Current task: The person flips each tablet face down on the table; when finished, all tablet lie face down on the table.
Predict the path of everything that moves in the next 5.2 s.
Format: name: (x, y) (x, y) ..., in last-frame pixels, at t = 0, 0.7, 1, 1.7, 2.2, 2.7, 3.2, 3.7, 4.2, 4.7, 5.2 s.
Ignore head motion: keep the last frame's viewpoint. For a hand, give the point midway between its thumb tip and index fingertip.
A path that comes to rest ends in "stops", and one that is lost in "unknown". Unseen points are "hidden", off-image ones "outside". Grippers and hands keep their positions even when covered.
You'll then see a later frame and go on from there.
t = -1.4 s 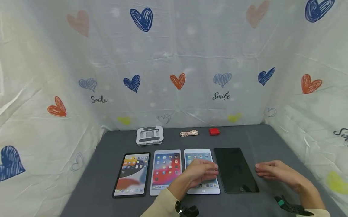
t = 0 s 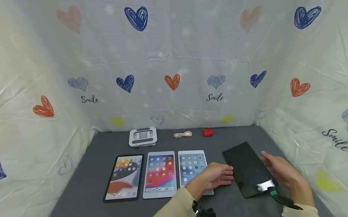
large space gray tablet: (249, 169) (242, 168) (234, 168) (227, 171) (233, 171) stops
white and gold tablet with blue wallpaper: (195, 172) (195, 172) (195, 172) (195, 172) (195, 172) (195, 172) (195, 172) (195, 172) (195, 172) (196, 171) (213, 170)
left hand: (233, 168) (234, 148) (224, 148) (209, 157) (213, 161) (213, 162) (196, 152) (179, 159) (176, 161) (177, 160) (191, 160)
right hand: (260, 154) (243, 150) (233, 153) (242, 162) (248, 159) (249, 157) (240, 154) (219, 158) (209, 160) (211, 157) (223, 151)

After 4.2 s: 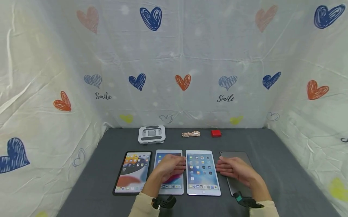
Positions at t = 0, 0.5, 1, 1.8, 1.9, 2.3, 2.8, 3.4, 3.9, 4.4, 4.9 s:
white and gold tablet with blue wallpaper: (202, 172) (204, 171) (221, 171) (219, 168) (216, 168) (207, 166) (198, 171) (203, 171) (208, 171) stops
left hand: (184, 160) (185, 159) (198, 160) (211, 144) (210, 144) (196, 145) (182, 153) (185, 156) (190, 158) (165, 155) (146, 160)
right hand: (217, 161) (219, 158) (231, 153) (221, 145) (218, 145) (205, 145) (207, 153) (216, 158) (220, 158) (210, 151) (187, 157)

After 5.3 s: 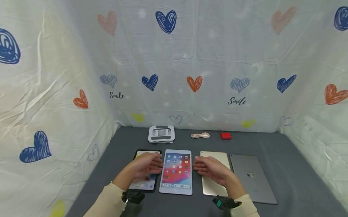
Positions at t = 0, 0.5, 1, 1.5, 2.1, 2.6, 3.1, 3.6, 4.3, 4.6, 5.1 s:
white and gold tablet with red wallpaper: (177, 171) (179, 171) (191, 168) (192, 165) (185, 164) (176, 164) (174, 166) (182, 170) stops
left hand: (160, 159) (162, 160) (175, 159) (192, 141) (182, 139) (166, 140) (163, 148) (168, 157) (153, 151) (133, 149) (122, 153)
right hand: (193, 160) (197, 159) (205, 152) (202, 145) (186, 143) (183, 146) (190, 157) (196, 159) (193, 152) (180, 148) (163, 152)

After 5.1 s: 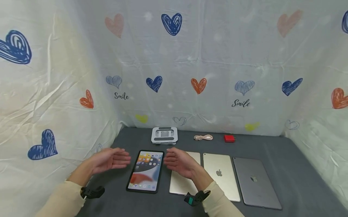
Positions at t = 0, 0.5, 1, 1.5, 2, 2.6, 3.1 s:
small gray tablet with black bezel: (146, 171) (146, 171) (150, 170) (163, 166) (159, 164) (146, 162) hidden
left hand: (125, 153) (129, 160) (134, 160) (150, 155) (160, 140) (142, 139) unknown
right hand: (166, 153) (162, 160) (165, 158) (171, 149) (165, 142) (153, 144) unknown

